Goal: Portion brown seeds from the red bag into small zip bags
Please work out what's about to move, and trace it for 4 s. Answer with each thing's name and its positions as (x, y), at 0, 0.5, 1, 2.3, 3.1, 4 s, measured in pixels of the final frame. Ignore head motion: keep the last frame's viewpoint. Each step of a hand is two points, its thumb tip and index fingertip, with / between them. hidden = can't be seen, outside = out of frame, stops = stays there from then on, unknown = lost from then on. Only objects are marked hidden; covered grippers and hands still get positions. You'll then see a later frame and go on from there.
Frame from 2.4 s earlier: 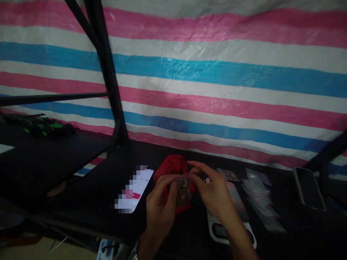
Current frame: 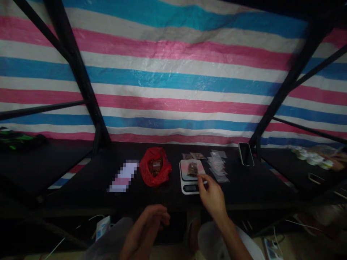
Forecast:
small clear zip bag of brown seeds: (192, 169) (186, 164) (163, 165) (192, 167) (192, 167) (145, 161)
left hand: (161, 215)/(165, 213) (182, 160)/(183, 157) (163, 168)/(162, 168) (176, 168)/(176, 161) (174, 164)/(173, 158) (152, 155)/(148, 154)
right hand: (198, 178)/(194, 179) (188, 156)/(192, 155) (156, 164)/(153, 160) (205, 153)/(206, 154) (198, 154)/(198, 158) (162, 157)/(159, 156)

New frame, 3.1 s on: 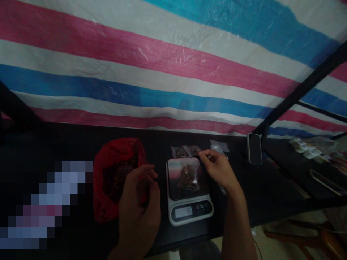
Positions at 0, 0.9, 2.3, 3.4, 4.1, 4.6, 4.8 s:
small clear zip bag of brown seeds: (189, 178) (82, 179) (56, 187) (111, 172) (88, 177) (79, 177) (80, 175)
left hand: (155, 180)/(154, 169) (99, 168)/(93, 161) (77, 179)/(70, 179) (120, 166)/(120, 158) (93, 173)/(93, 170) (88, 170)/(90, 169) (88, 168)/(87, 167)
right hand: (199, 152)/(196, 157) (131, 162)/(126, 159) (133, 188)/(107, 190) (124, 166)/(89, 171) (129, 184)/(105, 182) (129, 191)/(102, 190) (124, 186)/(110, 177)

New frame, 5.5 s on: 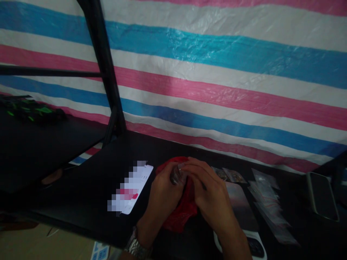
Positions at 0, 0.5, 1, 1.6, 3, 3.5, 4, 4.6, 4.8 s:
small clear zip bag of brown seeds: (178, 176) (167, 170) (233, 193) (233, 203) (233, 203) (233, 203) (232, 202) (199, 183) (192, 184)
left hand: (183, 172)/(184, 169) (173, 171)/(163, 157) (207, 187)/(202, 158) (200, 181)/(201, 170) (174, 169)/(168, 162) (187, 171)/(181, 165) (205, 183)/(207, 176) (191, 178)/(190, 173) (187, 184)/(187, 175)
right hand: (195, 175)/(179, 170) (180, 181)/(174, 173) (242, 179)/(240, 187) (256, 181)/(249, 179) (200, 183)/(193, 184) (252, 180)/(245, 181) (237, 181)/(234, 187) (201, 169)/(197, 163) (192, 173)/(186, 172)

